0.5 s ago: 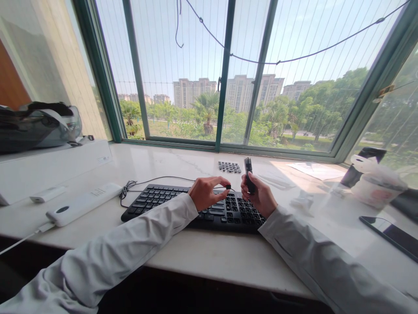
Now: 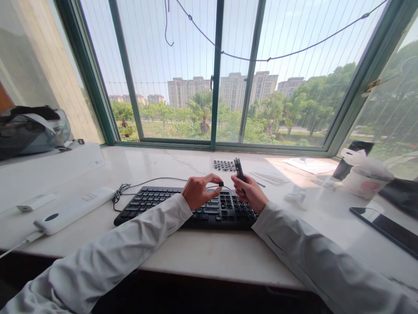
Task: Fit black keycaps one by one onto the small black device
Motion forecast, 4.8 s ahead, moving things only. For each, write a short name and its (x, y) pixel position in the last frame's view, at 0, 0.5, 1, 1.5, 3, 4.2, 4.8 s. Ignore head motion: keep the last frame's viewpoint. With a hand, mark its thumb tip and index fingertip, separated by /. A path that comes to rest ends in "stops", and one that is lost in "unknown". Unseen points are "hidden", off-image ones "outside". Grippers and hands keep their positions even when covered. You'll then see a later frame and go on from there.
black keycap puller tool: (240, 172) (240, 178) (245, 175) (244, 176) (237, 177) (236, 186) (234, 187)
black keycap: (221, 184) (208, 177) (214, 169) hidden hidden hidden hidden
left hand: (221, 189)/(221, 182) (210, 180)/(208, 178) (216, 172)/(214, 170) (215, 171)/(213, 167) (228, 204)/(226, 206) (216, 210)/(209, 212) (216, 213)/(209, 215)
right hand: (232, 177)/(235, 181) (241, 181)/(246, 184) (251, 180)/(251, 182) (250, 181)/(250, 183) (228, 176)/(232, 183) (224, 181)/(229, 196) (222, 183)/(226, 198)

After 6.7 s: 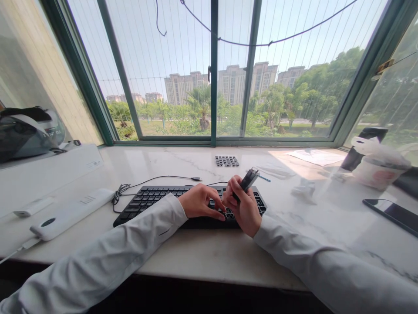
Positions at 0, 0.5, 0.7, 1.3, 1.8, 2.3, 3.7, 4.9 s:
black keycap puller tool: (247, 182) (243, 181) (242, 181) (240, 181) (238, 181) (241, 178) (237, 180) (241, 187)
left hand: (226, 221)/(226, 212) (224, 211)/(216, 212) (224, 211)/(216, 214) (223, 212)/(215, 217) (222, 211)/(213, 215) (223, 209)/(214, 213) (221, 210)/(213, 213) (226, 226)/(226, 214)
right hand: (232, 179)/(232, 193) (229, 177)/(232, 191) (227, 178)/(232, 191) (226, 180)/(228, 190) (224, 181)/(227, 194) (228, 177)/(230, 189) (222, 182)/(224, 193) (228, 185)/(229, 199)

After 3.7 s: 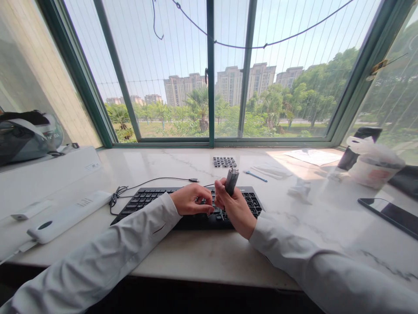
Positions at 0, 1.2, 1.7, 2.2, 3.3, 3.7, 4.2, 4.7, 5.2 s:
black keycap puller tool: (231, 181) (236, 188) (239, 184) (239, 182) (233, 180) (234, 181) (231, 188) (234, 196) (229, 179)
left hand: (216, 211)/(209, 214) (221, 227)/(222, 215) (223, 224)/(223, 214) (223, 214)/(221, 212) (218, 212)/(209, 216) (218, 222)/(217, 211) (221, 222)/(220, 218) (220, 222)/(217, 215) (213, 186)/(212, 182)
right hand: (217, 183)/(219, 194) (222, 186)/(224, 200) (224, 184)/(227, 199) (226, 179)/(228, 195) (222, 179)/(224, 191) (221, 181)/(225, 194) (217, 187)/(219, 199) (217, 195)/(218, 206) (221, 179)/(227, 186)

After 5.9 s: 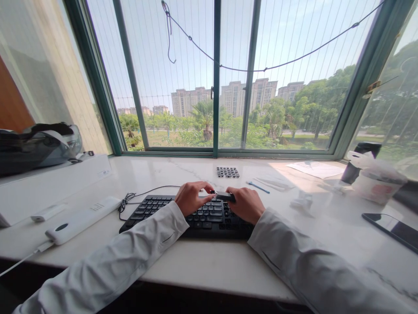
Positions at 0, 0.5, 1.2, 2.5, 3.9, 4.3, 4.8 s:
black keycap puller tool: (225, 197) (240, 181) (244, 183) (242, 183) (250, 174) (255, 175) (247, 181)
black keycap: (213, 193) (206, 186) hidden (214, 174) hidden hidden hidden
left hand: (214, 196)/(213, 193) (207, 188)/(204, 187) (213, 176)/(213, 175) (214, 176)/(214, 173) (218, 171)/(217, 169) (241, 186)/(241, 192) (241, 199)/(238, 202)
right hand: (230, 198)/(228, 198) (243, 184)/(245, 183) (245, 184)/(249, 186) (242, 186)/(246, 188) (245, 173)/(246, 183) (259, 163)/(248, 176) (246, 171)/(239, 182)

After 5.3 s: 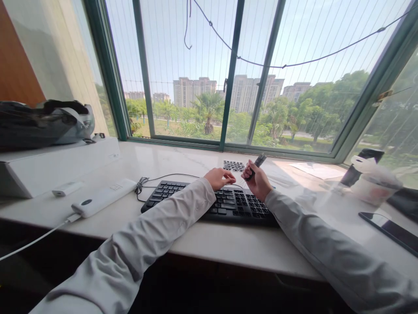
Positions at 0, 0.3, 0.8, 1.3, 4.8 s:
black keycap puller tool: (255, 167) (242, 167) stops
left hand: (236, 182)/(235, 182) (228, 182)/(228, 183) (230, 182)/(228, 184) (231, 182)/(226, 185) (230, 191)/(230, 189)
right hand: (249, 159)/(251, 169) (236, 160)/(238, 169) (237, 162)/(239, 171) stops

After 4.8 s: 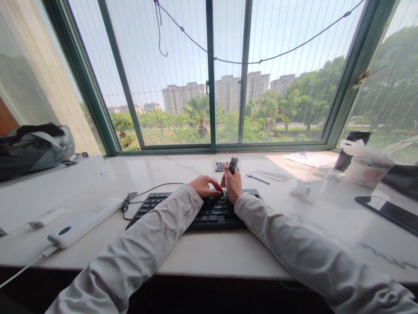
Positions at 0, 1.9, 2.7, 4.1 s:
left hand: (221, 195)/(222, 192) (219, 177)/(219, 173) (220, 177)/(220, 174) (220, 174)/(219, 171)
right hand: (223, 163)/(225, 174) (224, 165)/(228, 168) (235, 157)/(231, 170) (220, 169)/(220, 174)

